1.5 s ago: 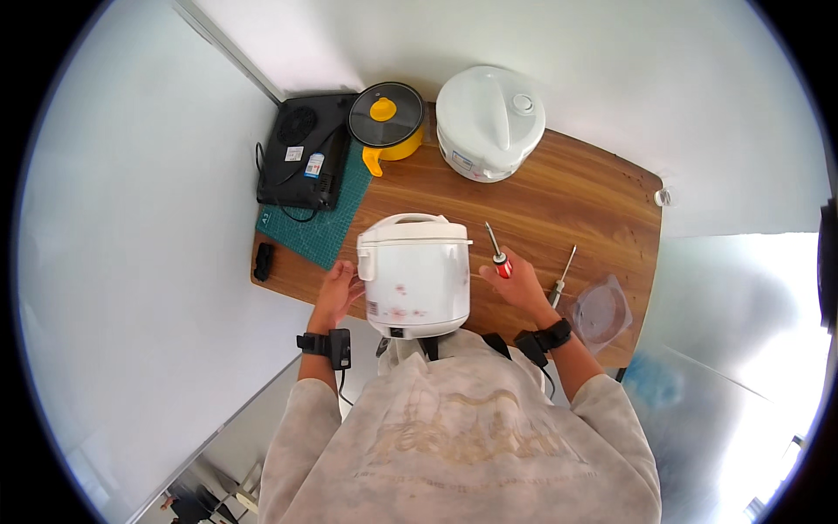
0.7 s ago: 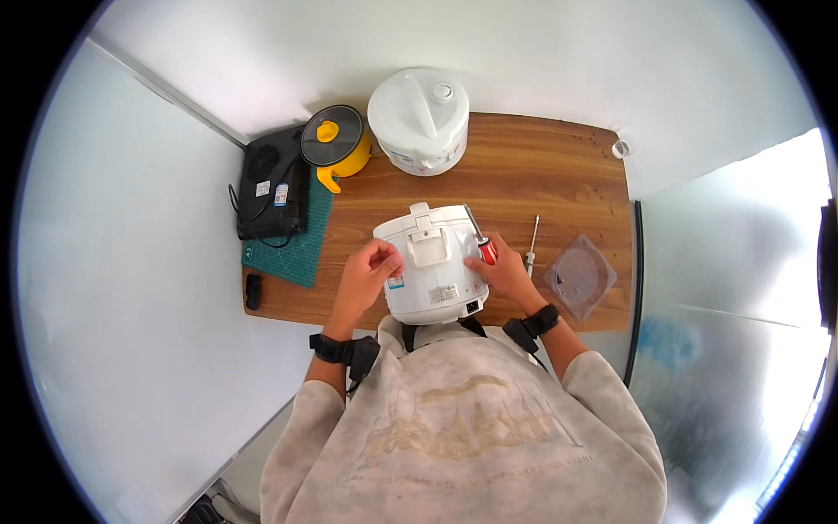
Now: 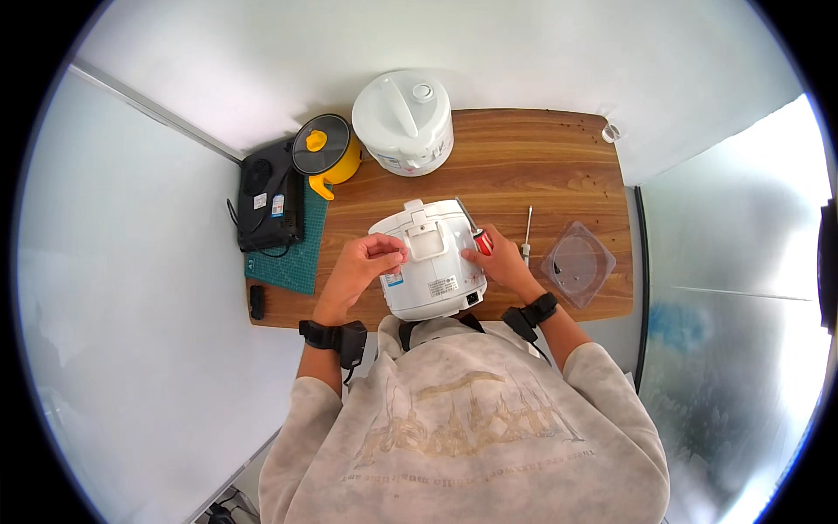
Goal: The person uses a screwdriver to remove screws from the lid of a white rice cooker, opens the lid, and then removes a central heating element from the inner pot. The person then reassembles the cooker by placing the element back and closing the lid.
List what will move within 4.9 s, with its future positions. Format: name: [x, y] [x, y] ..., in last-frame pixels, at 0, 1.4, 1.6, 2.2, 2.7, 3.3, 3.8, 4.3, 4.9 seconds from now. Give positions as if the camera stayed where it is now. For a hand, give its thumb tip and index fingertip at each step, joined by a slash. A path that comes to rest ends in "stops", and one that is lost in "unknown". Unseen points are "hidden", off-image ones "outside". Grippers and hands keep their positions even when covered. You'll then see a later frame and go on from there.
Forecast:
stars-and-stripes screwdriver: [481, 238] [478, 236] [478, 236] [478, 237] [480, 236] [484, 226] [477, 197] [448, 216] [440, 216]
left hand: [399, 252]/[403, 248] [420, 236]/[414, 224] [419, 235]/[413, 224] [415, 235]/[413, 231] stops
right hand: [463, 253]/[477, 235] [461, 253]/[474, 231] [460, 254]/[474, 231] [461, 253]/[475, 231] [461, 253]/[476, 231] [477, 249]/[488, 219] [485, 212]/[502, 190] [458, 225]/[472, 202] [452, 226]/[458, 196]

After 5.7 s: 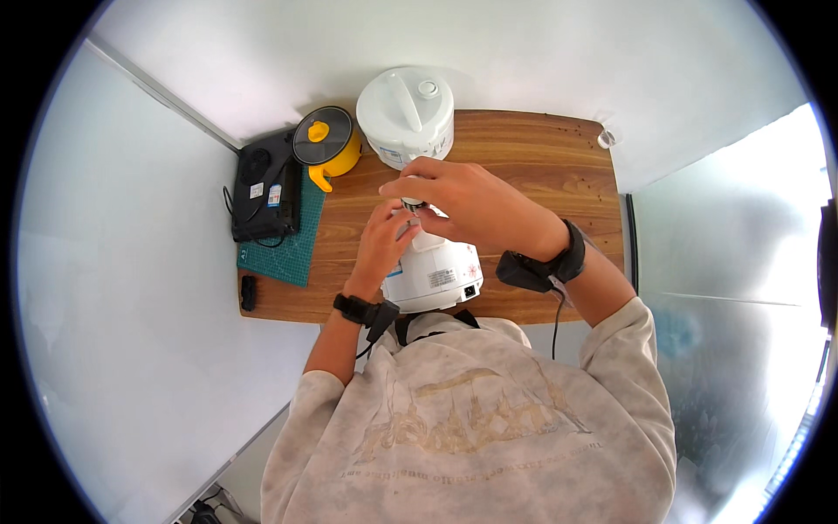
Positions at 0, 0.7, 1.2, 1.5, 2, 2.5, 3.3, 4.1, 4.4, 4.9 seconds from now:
stars-and-stripes screwdriver: [414, 203] [404, 216] [423, 196] [418, 196] [410, 195] [415, 194] [419, 183] [423, 182] [424, 182] [417, 197]
right hand: [421, 218]/[387, 194] [415, 225]/[391, 208] [411, 199]/[432, 175] [422, 199]/[420, 174] [407, 201]/[407, 173] [406, 197]/[407, 166] [416, 191]/[421, 162] [422, 190]/[422, 161] [425, 190]/[425, 160] [416, 202]/[414, 171]

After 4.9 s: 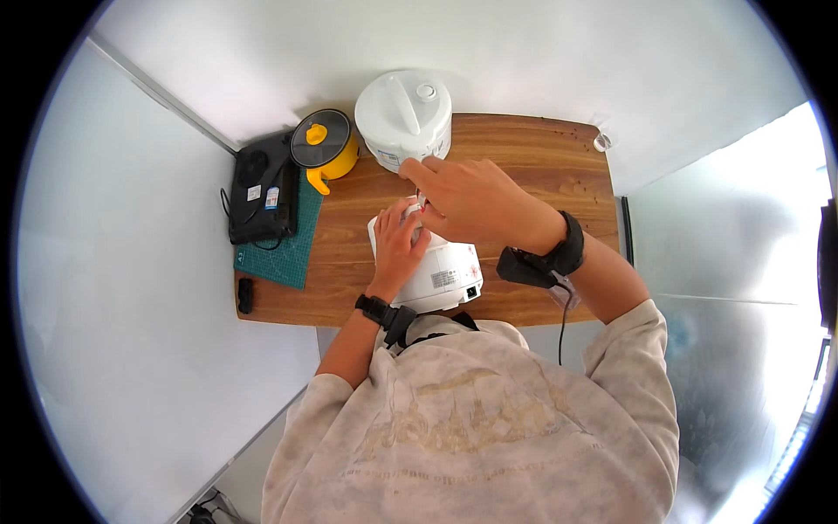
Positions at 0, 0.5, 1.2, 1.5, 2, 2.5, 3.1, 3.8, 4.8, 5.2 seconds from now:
stars-and-stripes screwdriver: [422, 198] [427, 193] [427, 202] [424, 205] [437, 199] [437, 206] [439, 193] [433, 202] [438, 197] [501, 274]
left hand: [426, 231]/[424, 213] [422, 231]/[420, 213] [422, 231]/[418, 215] [421, 232]/[415, 217] [426, 229]/[415, 201] [427, 232]/[408, 204] [429, 233]/[410, 205] [422, 231]/[403, 205] [421, 234]/[398, 210] [386, 216]/[390, 197]
right hand: [421, 203]/[419, 172] [432, 206]/[429, 175] [424, 212]/[423, 185] [425, 218]/[424, 194] [424, 208]/[440, 186] [426, 200]/[439, 195] [437, 171]/[451, 186] [429, 206]/[434, 194] [426, 181]/[429, 174] [475, 245]/[457, 230]

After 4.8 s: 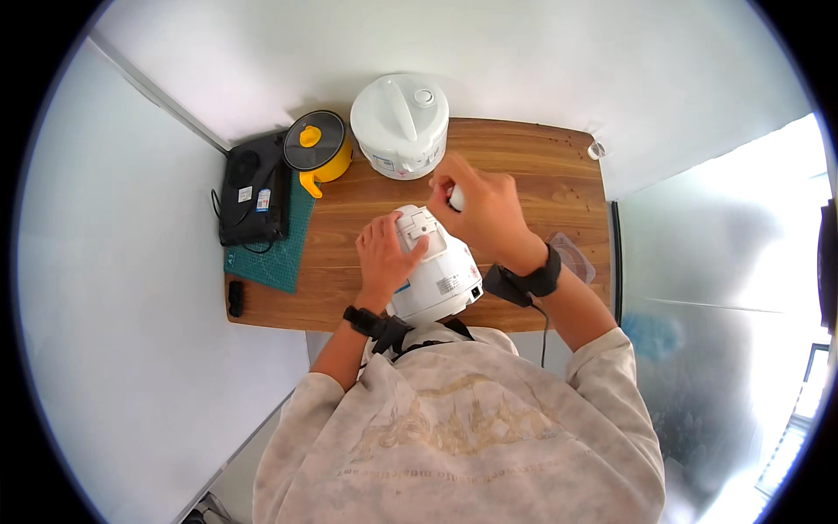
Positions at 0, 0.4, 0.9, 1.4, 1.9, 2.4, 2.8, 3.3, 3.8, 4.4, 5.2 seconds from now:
white rice cooker with pink flowers: [423, 266] [420, 269] [421, 267] [462, 218] [524, 150] [510, 139] stops
stars-and-stripes screwdriver: [453, 202] [504, 279] [514, 297] [539, 310] [531, 276] [511, 246] [509, 245] [510, 268] [508, 275] [510, 270] [515, 243]
white rice cooker with domed lid: [399, 126] [399, 126] [399, 126] [399, 126] [399, 126] [399, 126] [399, 126] [402, 124] [395, 126] [396, 158] [359, 235]
left hand: [422, 239]/[398, 214] [384, 220]/[388, 201] [390, 233]/[408, 222] [440, 208]/[463, 210] [523, 146]/[536, 148] [523, 139]/[527, 138] [523, 138]/[528, 139] [401, 98]/[384, 88] [397, 108]/[372, 90] [405, 135]/[384, 118] [344, 210]/[330, 206]
right hand: [440, 185]/[445, 178] [478, 250]/[459, 235] [477, 273]/[455, 249] [516, 280]/[498, 261] [509, 229]/[519, 211] [500, 209]/[506, 194] [496, 207]/[505, 191] [500, 228]/[499, 220] [502, 238]/[501, 235] [513, 235]/[510, 233] [532, 237]/[524, 233]

